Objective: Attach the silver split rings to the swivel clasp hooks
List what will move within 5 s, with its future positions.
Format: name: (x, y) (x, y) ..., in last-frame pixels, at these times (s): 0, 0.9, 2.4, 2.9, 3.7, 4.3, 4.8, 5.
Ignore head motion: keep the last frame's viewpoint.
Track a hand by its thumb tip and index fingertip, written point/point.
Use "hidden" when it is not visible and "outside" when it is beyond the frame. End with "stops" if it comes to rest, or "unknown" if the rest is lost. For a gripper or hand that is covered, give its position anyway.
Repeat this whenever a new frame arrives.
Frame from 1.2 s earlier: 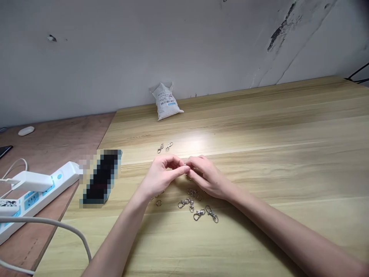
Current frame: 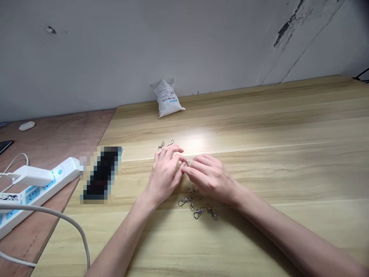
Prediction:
silver swivel clasp hook: (188, 164) (190, 171) hidden hidden (190, 180) stops
silver split ring: (187, 161) (188, 159) (167, 170) (163, 174) hidden hidden hidden hidden
silver swivel clasp hook: (169, 145) (169, 145) (169, 145) (174, 147) (182, 148) (192, 156) stops
silver split ring: (172, 142) (172, 142) (172, 142) (173, 142) (180, 150) (188, 158) (189, 158) (188, 155)
left hand: (181, 164)/(184, 163) (182, 161)/(184, 160) (162, 173)/(165, 174) (169, 145)/(170, 143) (180, 152)/(178, 152) (188, 161)/(188, 158) (187, 164)/(188, 163) (184, 159)/(186, 161)
right hand: (191, 172)/(184, 174) (191, 166)/(194, 173) (182, 185)/(173, 177) (182, 183)/(178, 186) (193, 158)/(190, 146) (196, 154)/(192, 153) stops

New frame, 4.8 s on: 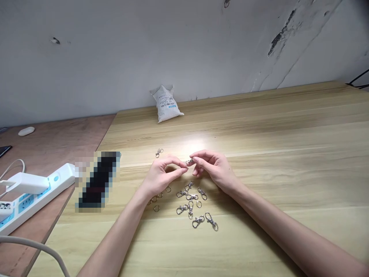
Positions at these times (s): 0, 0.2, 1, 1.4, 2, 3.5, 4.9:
silver swivel clasp hook: (190, 162) (190, 160) (191, 165) (189, 164) (179, 176) hidden hidden
silver swivel clasp hook: (158, 154) (158, 154) hidden hidden hidden (185, 169) (184, 166)
silver split ring: (161, 151) (161, 151) hidden hidden hidden (184, 167) (179, 163)
left hand: (186, 169)/(186, 168) (182, 164)/(184, 167) (182, 163)/(185, 163) (179, 164)/(183, 164) (179, 165)/(182, 166) (181, 167)/(185, 167) (173, 165)/(178, 164)
right hand: (194, 159)/(190, 158) (194, 161)/(190, 159) (190, 168)/(187, 173) (194, 167)/(184, 161) (185, 182)/(181, 187) (189, 169)/(182, 168) (188, 172)/(183, 179)

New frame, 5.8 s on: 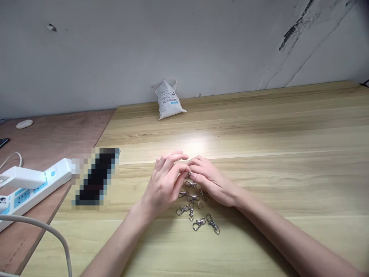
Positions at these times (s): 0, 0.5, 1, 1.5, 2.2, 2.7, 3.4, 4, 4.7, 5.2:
pile of silver split rings: (159, 196) (159, 196) (159, 196) (159, 196) (159, 196) (159, 196) hidden hidden hidden (174, 142)
pile of swivel clasp hooks: (196, 207) (196, 207) (196, 207) (196, 207) (196, 207) (196, 207) (186, 193) (191, 162) (189, 149) (187, 139)
silver swivel clasp hook: (190, 174) (193, 176) (193, 170) (191, 166) (192, 167) hidden hidden hidden hidden hidden
silver split ring: hidden hidden (189, 169) (187, 166) (174, 159) hidden hidden hidden hidden hidden
left hand: (183, 171)/(188, 172) (186, 174)/(191, 176) (181, 169)/(186, 169) (181, 168)/(186, 169) (169, 162)/(172, 162) (158, 176)/(163, 173) (178, 177)/(179, 160) (181, 144)/(181, 133) (180, 139)/(182, 131) (176, 157)/(175, 141)
right hand: (190, 174)/(185, 182) (195, 176)/(187, 184) (194, 170)/(198, 179) (192, 169)/(198, 179) (193, 169)/(193, 174) (188, 177)/(180, 166) (181, 197)/(177, 172) (185, 149)/(181, 139) (186, 157)/(183, 143) (185, 143)/(184, 135)

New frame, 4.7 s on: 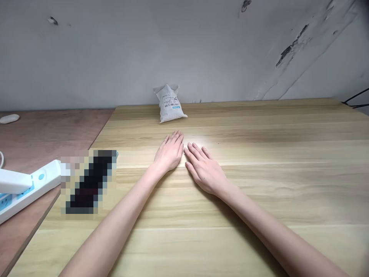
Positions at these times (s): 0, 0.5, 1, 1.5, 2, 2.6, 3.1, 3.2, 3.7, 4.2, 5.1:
pile of swivel clasp hooks: (190, 155) (188, 145) hidden hidden hidden (197, 148) stops
silver swivel clasp hook: hidden hidden hidden hidden hidden (190, 143) (189, 163) (188, 168) (190, 168) (191, 164) hidden
silver split ring: hidden hidden hidden hidden hidden (187, 142) (186, 162) (186, 167) (187, 167) (186, 165) hidden
left hand: (181, 144)/(183, 136) (176, 163)/(176, 146) (181, 145)/(182, 143) (182, 143)/(185, 141) (186, 144)/(189, 143) (185, 143)/(187, 143) (184, 164)/(187, 165) (185, 169)/(187, 169) (185, 168)/(187, 170) (182, 167)/(185, 168) (184, 166)/(184, 167)
right hand: (187, 163)/(184, 149) (186, 149)/(185, 140) (187, 148)/(186, 150) (188, 144)/(188, 147) (190, 144)/(189, 145) (192, 144)/(191, 144) (192, 165)/(191, 169) (192, 171)/(191, 174) (193, 170)/(193, 173) (195, 166)/(193, 167) (190, 168)/(183, 167)

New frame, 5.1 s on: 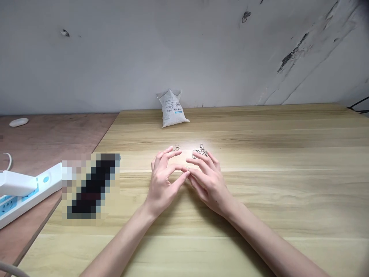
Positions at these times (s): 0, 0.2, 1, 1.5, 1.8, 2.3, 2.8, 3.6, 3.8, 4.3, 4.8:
silver split ring: hidden hidden hidden hidden hidden (176, 158) (181, 158) (188, 169) (190, 170) (191, 168) hidden
left hand: (187, 171)/(187, 172) (188, 174)/(188, 169) (175, 172)/(178, 163) (171, 157)/(172, 156) (172, 156)/(173, 159) (174, 159)/(174, 161) (180, 162)/(181, 163) (186, 169)/(188, 171) (187, 173)/(189, 173) (189, 171)/(191, 171) (187, 175)/(188, 177)
right hand: (192, 174)/(185, 172) (193, 174)/(185, 173) (200, 165)/(197, 165) (199, 165)/(198, 167) (199, 164)/(197, 167) (200, 164)/(197, 165) (199, 167)/(193, 167) (198, 168)/(192, 169) (197, 170)/(192, 172) (199, 167)/(198, 167) (197, 172)/(192, 174)

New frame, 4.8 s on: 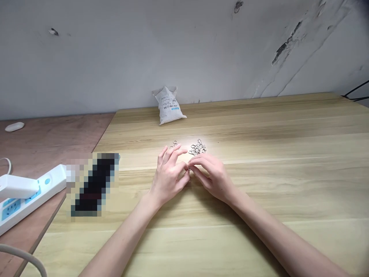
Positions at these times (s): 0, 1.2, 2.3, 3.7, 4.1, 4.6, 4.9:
silver swivel clasp hook: hidden hidden (204, 154) (189, 162) (185, 161) (186, 165) (187, 166)
silver split ring: hidden hidden hidden (179, 161) (181, 162) (183, 165) (184, 166)
left hand: (185, 170)/(187, 173) (175, 167)/(177, 162) (160, 163)/(157, 165) (179, 162)/(179, 161) (182, 164)/(182, 160) (183, 166)/(182, 167) (182, 167)/(186, 168)
right hand: (195, 166)/(190, 169) (203, 158)/(201, 156) (206, 154)/(208, 159) (194, 166)/(190, 166) (194, 166)/(186, 164) (193, 167)/(188, 167) (192, 167)/(190, 167)

